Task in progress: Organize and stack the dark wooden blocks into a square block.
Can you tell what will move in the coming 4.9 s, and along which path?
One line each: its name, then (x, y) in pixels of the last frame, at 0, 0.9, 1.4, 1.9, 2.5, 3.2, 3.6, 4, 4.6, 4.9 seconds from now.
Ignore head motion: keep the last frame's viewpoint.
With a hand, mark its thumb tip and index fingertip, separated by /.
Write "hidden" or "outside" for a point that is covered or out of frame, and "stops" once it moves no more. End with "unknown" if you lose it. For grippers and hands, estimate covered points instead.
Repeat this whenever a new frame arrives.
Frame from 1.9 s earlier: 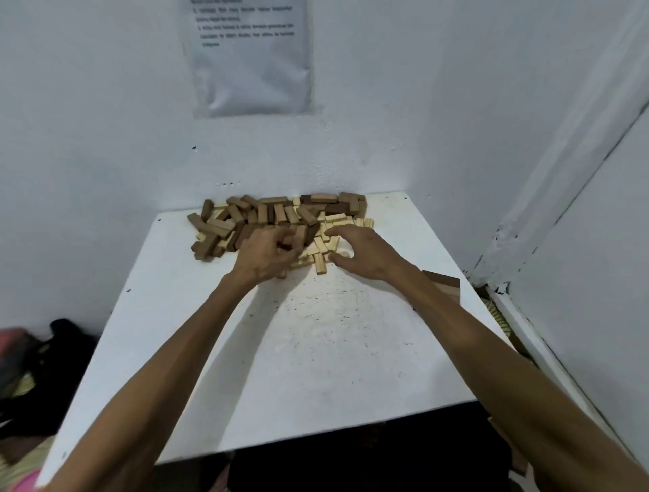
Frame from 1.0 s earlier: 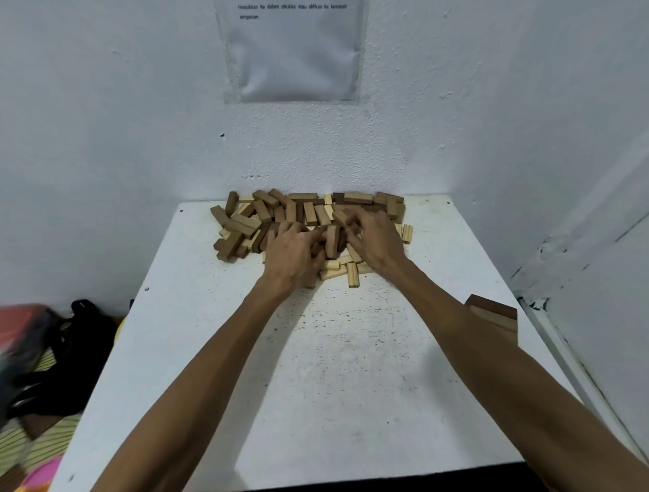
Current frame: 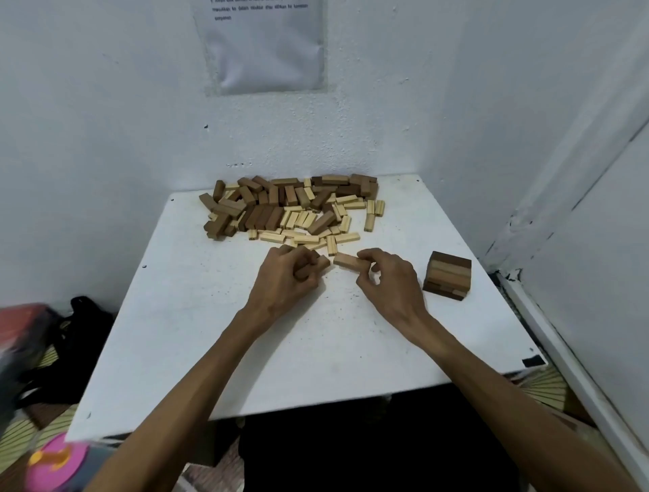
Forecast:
brown wooden block: (351, 263) (351, 295) (352, 301) (351, 303) (401, 276) (465, 271) stops
brown wooden block: (318, 266) (337, 301) (338, 300) (337, 301) (386, 273) (451, 268) (451, 269) (452, 266) stops
dark brown wooden block: (304, 272) (325, 294) (324, 299) (323, 301) (372, 271) (437, 264) (435, 265) (437, 262) stops
left hand: (312, 276)/(313, 265) (324, 316)/(327, 292) (332, 320)/(329, 283) (332, 320)/(334, 290) (381, 288)/(384, 261) (446, 278)/(451, 254) (444, 278)/(451, 255) (447, 278)/(451, 246) (446, 261)/(441, 232) (427, 244)/(429, 231)
right hand: (364, 271)/(359, 255) (366, 299)/(356, 274) (347, 319)/(344, 286) (342, 318)/(341, 290) (393, 288)/(396, 262) (457, 282)/(463, 258) (457, 284)/(463, 259) (457, 284)/(463, 250) (459, 280)/(467, 242) (466, 257)/(468, 235)

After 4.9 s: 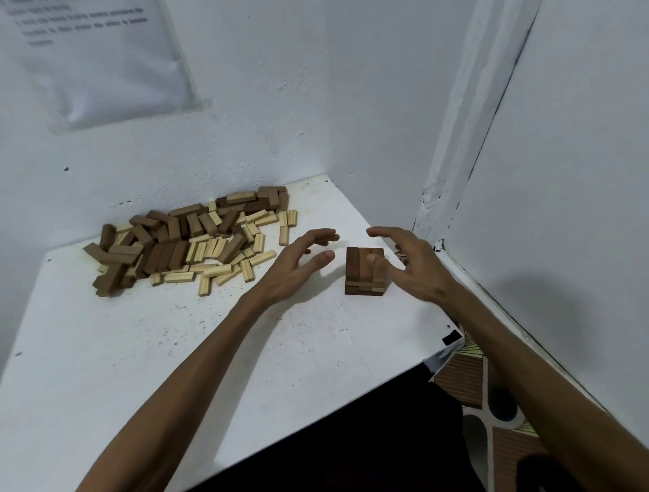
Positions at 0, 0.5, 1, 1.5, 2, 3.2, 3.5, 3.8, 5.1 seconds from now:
tan wooden block: hidden hidden hidden hidden hidden (276, 289) (291, 313) (294, 327) (273, 341)
dark reddish wooden block: hidden hidden hidden hidden hidden (243, 302) (253, 324) (256, 327) (270, 329)
brown wooden block: hidden hidden hidden hidden hidden (236, 300) (247, 320) (240, 322) (267, 318)
left hand: (332, 251)/(334, 236) (270, 262)/(274, 242) (230, 260)/(227, 245) (228, 237)/(221, 220) (240, 222)/(232, 220) (250, 306)/(249, 284) (259, 329)/(262, 306) (241, 325)/(246, 309) (265, 352)/(257, 313)
right hand: (371, 255)/(370, 232) (302, 257)/(295, 234) (259, 264)/(255, 246) (261, 237)/(259, 225) (270, 205)/(272, 203) (288, 298)/(284, 284) (304, 323)/(301, 306) (307, 332)/(302, 318) (283, 347)/(272, 305)

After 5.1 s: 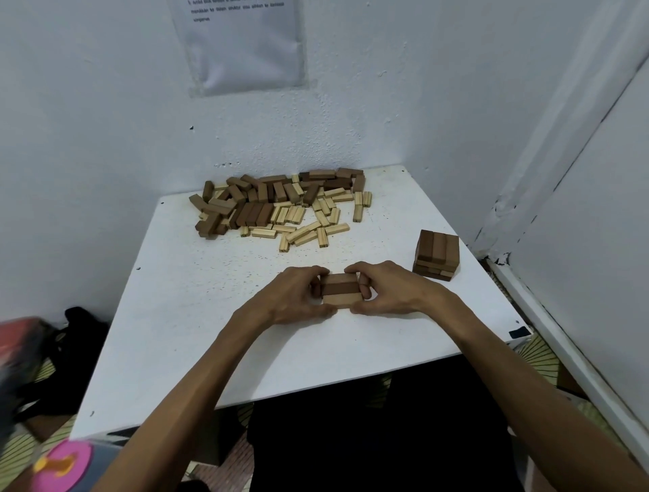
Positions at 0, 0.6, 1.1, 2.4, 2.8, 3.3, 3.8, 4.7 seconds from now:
tan wooden block: (342, 299) (344, 298) (344, 300) (394, 247) (426, 245) (440, 249) stops
dark reddish wooden block: (341, 288) (344, 286) (344, 288) (394, 237) (427, 235) (440, 239) stops
brown wooden block: (340, 278) (343, 277) (342, 279) (393, 229) (427, 226) (441, 230) stops
left hand: (335, 306)/(330, 273) (339, 303)/(334, 272) (338, 307)/(334, 272) (385, 256)/(383, 234) (417, 250)/(415, 232) (429, 253)/(431, 234) (432, 254)/(432, 234) (423, 258)/(430, 233)
right hand: (351, 305)/(344, 269) (353, 304)/(349, 268) (355, 306)/(350, 270) (410, 258)/(404, 234) (440, 257)/(436, 233) (454, 262)/(450, 236) stops

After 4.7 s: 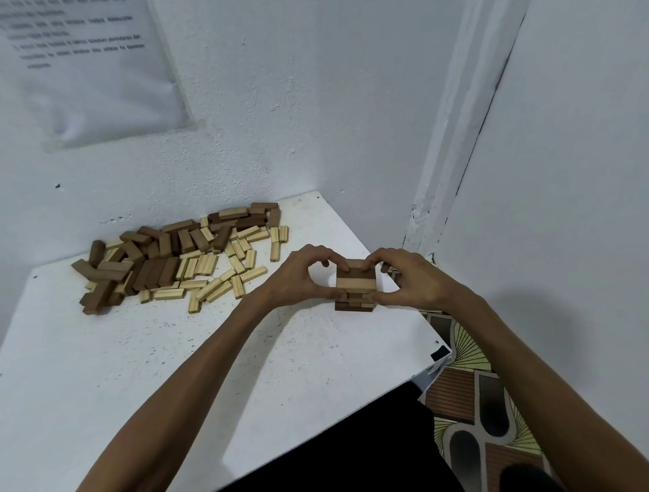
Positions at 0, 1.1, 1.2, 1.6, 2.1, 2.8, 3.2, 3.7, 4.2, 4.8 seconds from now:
light brown wooden block: hidden (270, 218) (270, 218) (271, 218) (274, 216) (283, 219) (271, 209) (261, 299) (273, 359) (270, 354)
dark reddish wooden block: hidden hidden hidden hidden hidden (251, 221) (245, 217) (241, 289) (253, 346) (257, 354)
brown wooden block: hidden hidden hidden hidden hidden (244, 216) (238, 212) (231, 286) (243, 342) (244, 349)
left hand: (341, 294)/(344, 268) (237, 249)/(237, 238) (228, 244)/(228, 240) (227, 237)/(229, 229) (228, 226)/(223, 221) (240, 228)/(248, 214) (239, 224)/(239, 209) (233, 302)/(232, 279) (244, 355)/(241, 335) (224, 361)/(243, 348)
right hand: (372, 298)/(367, 269) (285, 244)/(282, 231) (283, 238)/(279, 225) (277, 224)/(276, 217) (275, 222)/(277, 217) (280, 224)/(284, 214) (269, 216)/(273, 208) (260, 310)/(265, 291) (274, 367)/(278, 344) (266, 367)/(271, 337)

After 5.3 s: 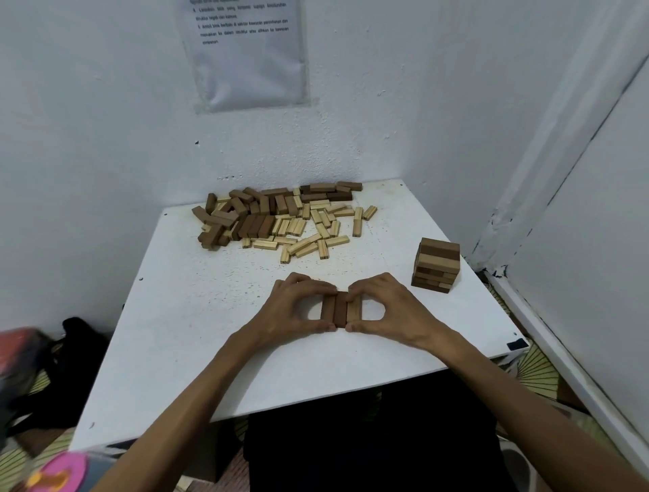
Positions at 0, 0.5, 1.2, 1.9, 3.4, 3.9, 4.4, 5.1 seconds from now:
light brown wooden block: (354, 310) (354, 313) (390, 273) (455, 249) stops
dark reddish wooden block: (341, 309) (340, 310) (375, 270) (440, 248) stops
brown wooden block: (328, 308) (328, 311) (361, 270) (427, 246) stops
left hand: (335, 328)/(337, 287) (339, 329)/(336, 299) (370, 287)/(369, 259) (429, 260)/(433, 237) (435, 260)/(437, 238) (432, 260)/(437, 232) (436, 259)/(436, 229) (427, 246)/(428, 216)
right hand: (346, 327)/(348, 298) (347, 328)/(346, 302) (382, 286)/(384, 263) (444, 262)/(445, 234) (447, 264)/(447, 233) (447, 264)/(448, 233) (447, 264)/(449, 231) (459, 252)/(457, 225)

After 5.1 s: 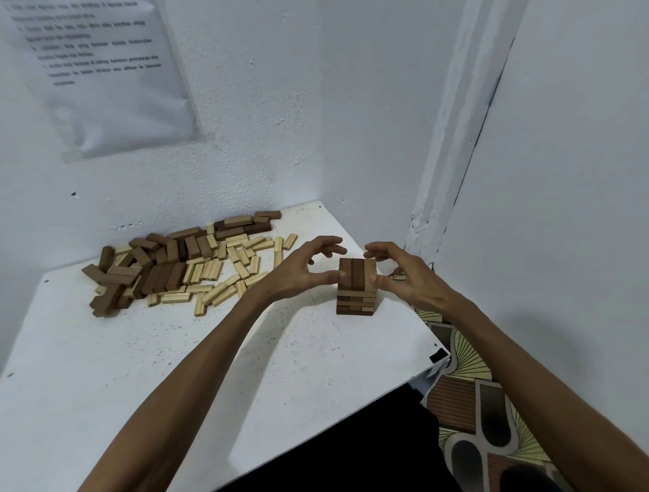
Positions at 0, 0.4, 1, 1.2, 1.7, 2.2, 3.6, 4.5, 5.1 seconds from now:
left hand: (342, 274)/(341, 242) (342, 294)/(342, 252) (344, 293)/(341, 252) (346, 292)/(344, 254) (345, 293)/(344, 254) (343, 297)/(342, 256) (322, 283)/(317, 239) (237, 226)/(235, 212) (236, 222)/(238, 217)
right hand: (372, 277)/(368, 248) (364, 298)/(366, 250) (365, 296)/(369, 252) (364, 297)/(368, 251) (363, 297)/(366, 252) (360, 296)/(363, 255) (346, 273)/(351, 231) (266, 222)/(270, 213) (266, 234)/(261, 220)

